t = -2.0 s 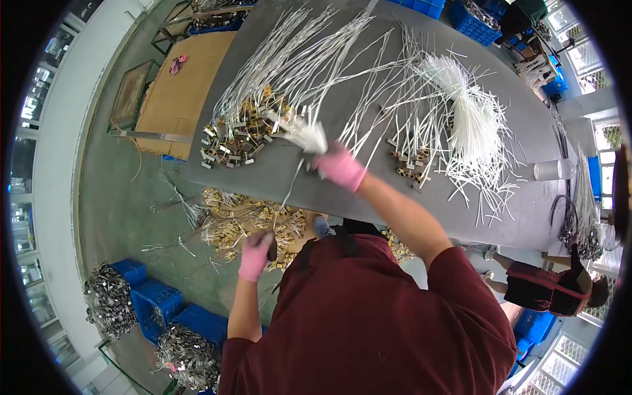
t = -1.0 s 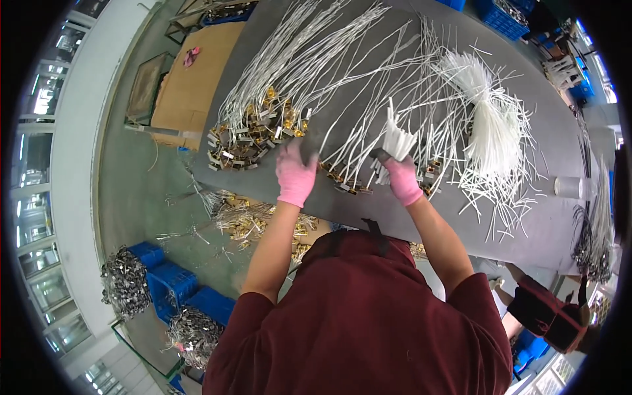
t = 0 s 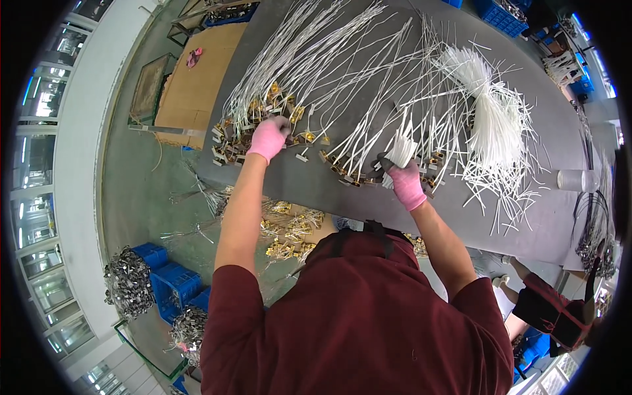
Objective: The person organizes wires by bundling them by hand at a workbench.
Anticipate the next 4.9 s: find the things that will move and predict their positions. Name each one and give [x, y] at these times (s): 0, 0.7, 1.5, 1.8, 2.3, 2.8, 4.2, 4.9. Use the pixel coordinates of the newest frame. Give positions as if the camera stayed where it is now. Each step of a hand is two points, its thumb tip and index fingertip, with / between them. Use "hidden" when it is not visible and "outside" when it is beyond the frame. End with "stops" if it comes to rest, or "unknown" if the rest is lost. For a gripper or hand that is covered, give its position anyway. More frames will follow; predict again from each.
bunch of white sleeves: [401, 152] [350, 167] [309, 150] [316, 154] [329, 147] [347, 116] [305, 149] [330, 114]
white wire with metal connector: hidden [315, 94] [288, 205] [298, 206] [297, 205] [308, 183] hidden hidden
white wire with metal connector: hidden hidden hidden hidden hidden hidden [295, 131] [282, 193]
left hand: [293, 132]/[286, 126] [283, 166]/[279, 159] [268, 308]/[267, 313] [275, 303]/[274, 307] [271, 297]/[272, 295] [269, 273]/[271, 266] [272, 212]/[273, 209] [266, 295]/[266, 288]
right hand: [383, 161]/[382, 159] [335, 183]/[335, 178] [298, 163]/[298, 161] [309, 168]/[310, 164] [313, 152]/[313, 153] [338, 123]/[343, 125] [293, 163]/[302, 162] [315, 120]/[316, 117]

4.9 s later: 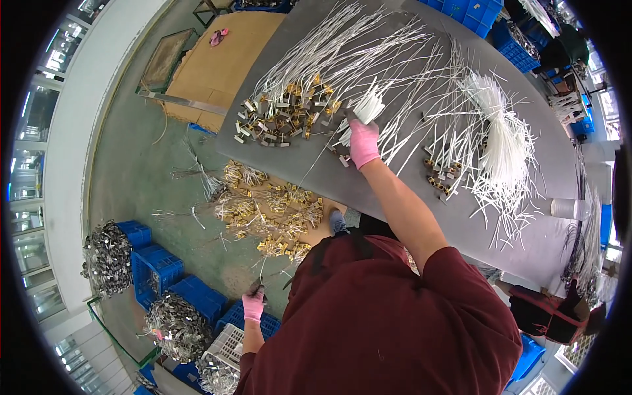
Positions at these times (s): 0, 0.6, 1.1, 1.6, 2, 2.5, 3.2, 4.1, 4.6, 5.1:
bunch of white sleeves: [365, 111] [405, 88] [354, 145] [357, 185] [335, 152] [362, 132] [338, 149] [365, 108] [350, 145] [387, 133]
white wire with metal connector: [301, 182] [332, 173] [385, 99] hidden hidden hidden hidden hidden hidden hidden
white wire with metal connector: hidden hidden hidden [345, 82] [345, 123] [317, 166] [302, 204] [317, 178] [351, 120] [395, 105]
left hand: [262, 288]/[262, 281] [277, 264]/[280, 255] [340, 154]/[333, 147] [310, 142]/[306, 143] [291, 191]/[291, 190] [278, 265]/[284, 262] [268, 316]/[274, 314] [273, 283]/[280, 274] [302, 229]/[315, 226] [320, 187]/[329, 192]
right hand: [351, 113]/[350, 111] [388, 96]/[387, 98] [351, 162]/[357, 165] [356, 194]/[355, 183] [324, 162]/[325, 165] [345, 138]/[347, 139] [325, 156]/[325, 153] [345, 120]/[345, 127] [335, 161]/[328, 158] [369, 150]/[365, 142]

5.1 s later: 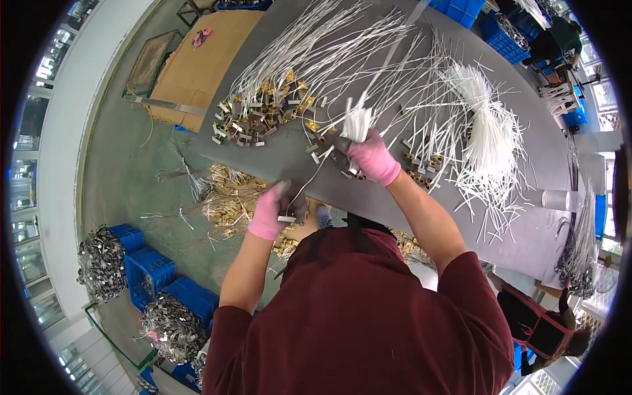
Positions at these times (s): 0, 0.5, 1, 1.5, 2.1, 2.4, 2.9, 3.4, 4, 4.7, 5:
bunch of white sleeves: [357, 127] [334, 151] [354, 128] [348, 155] [328, 96] [352, 93] [369, 85] [358, 102] [380, 108] [371, 104] [331, 139]
white wire with metal connector: [364, 99] [381, 90] hidden hidden hidden hidden hidden hidden hidden hidden hidden
white wire with metal connector: hidden hidden hidden [330, 82] [299, 121] [271, 161] [271, 168] [313, 170] [328, 151] [369, 98] [382, 85]
left hand: [290, 185]/[301, 190] [323, 129]/[327, 136] [321, 123]/[327, 135] [304, 138]/[299, 137] [268, 182]/[266, 178] [227, 244]/[221, 230] [222, 265]/[214, 254] [251, 246]/[252, 234] [263, 232]/[265, 214] [297, 196]/[302, 196] [310, 163]/[314, 162]
right hand: [338, 146]/[335, 138] [330, 166]/[331, 170] [346, 142]/[346, 144] [337, 161]/[335, 160] [309, 123]/[317, 111] [339, 93]/[339, 97] [348, 88]/[353, 90] [344, 113]/[352, 112] [362, 114]/[365, 118] [349, 122]/[352, 125] [330, 157]/[332, 152]

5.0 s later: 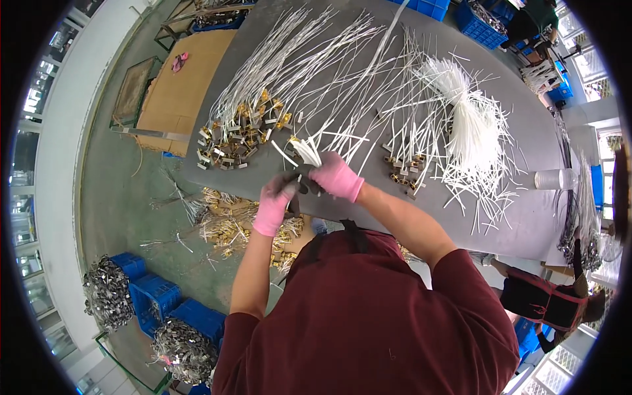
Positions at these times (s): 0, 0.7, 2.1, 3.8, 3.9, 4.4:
bunch of white sleeves: [308, 154] [367, 116] [302, 148] [309, 161] [334, 126] [351, 110]
white wire with metal connector: hidden [315, 97] [264, 211] [322, 118] [332, 134] hidden
left hand: [290, 181]/[296, 178] [283, 169]/[274, 167] [237, 308]/[232, 299] [287, 234]/[291, 226] [285, 212]/[287, 208] [301, 138]/[290, 138]
right hand: [309, 172]/[311, 167] [382, 118]/[381, 115] [288, 154]/[289, 154] [302, 180]/[309, 175] [319, 150]/[322, 151] [344, 130]/[344, 132]

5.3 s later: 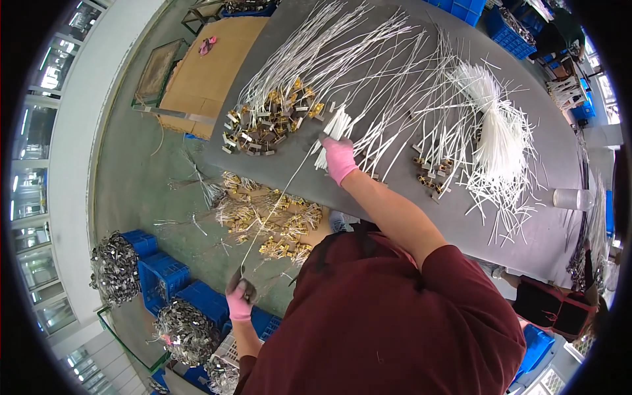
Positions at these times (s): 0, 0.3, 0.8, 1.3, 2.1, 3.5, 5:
bunch of white sleeves: [336, 131] [359, 113] [355, 113] [387, 95] [387, 97] [351, 154] [364, 120]
white wire with metal connector: [285, 189] [282, 191] [283, 188] [304, 177] [326, 172] [375, 101] hidden
left hand: [244, 280]/[243, 265] [236, 291]/[233, 280] [232, 287]/[231, 277] [240, 276]/[242, 265] [267, 250]/[277, 235] [340, 168]/[333, 154] [298, 196]/[303, 203]
right hand: [321, 131]/[327, 134] [342, 113]/[343, 117] [337, 120]/[338, 119] [367, 93]/[366, 96] [370, 106]/[371, 114] [353, 167]/[349, 163] [357, 149]/[349, 132]

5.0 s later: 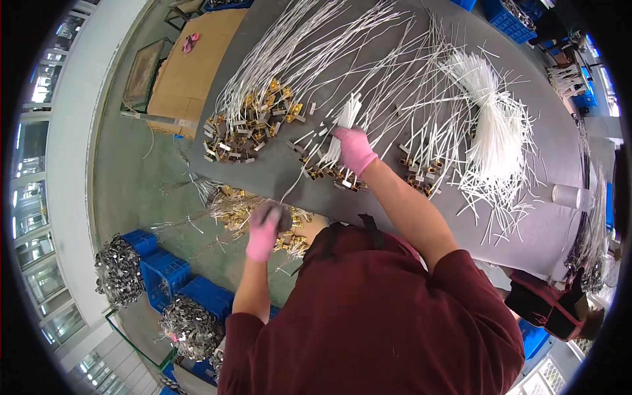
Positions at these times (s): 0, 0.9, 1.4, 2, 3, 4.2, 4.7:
bunch of white sleeves: [347, 118] [352, 96] [311, 149] [340, 130] [331, 118] [343, 93] [313, 191]
white wire with metal connector: [321, 143] [287, 181] [317, 128] [372, 85] hidden hidden hidden
white wire with metal connector: hidden hidden hidden hidden [296, 157] [290, 178] [350, 108]
left hand: [277, 207]/[283, 212] [232, 276]/[236, 268] [277, 219]/[280, 209] [329, 141]/[322, 131] [254, 246]/[257, 245] [251, 274]/[257, 269] [288, 200]/[294, 192]
right hand: [340, 150]/[331, 133] [332, 106]/[336, 105] [301, 166]/[303, 161] [345, 146]/[347, 148] [325, 152]/[315, 129] [326, 109]/[325, 107] [305, 207]/[299, 202]

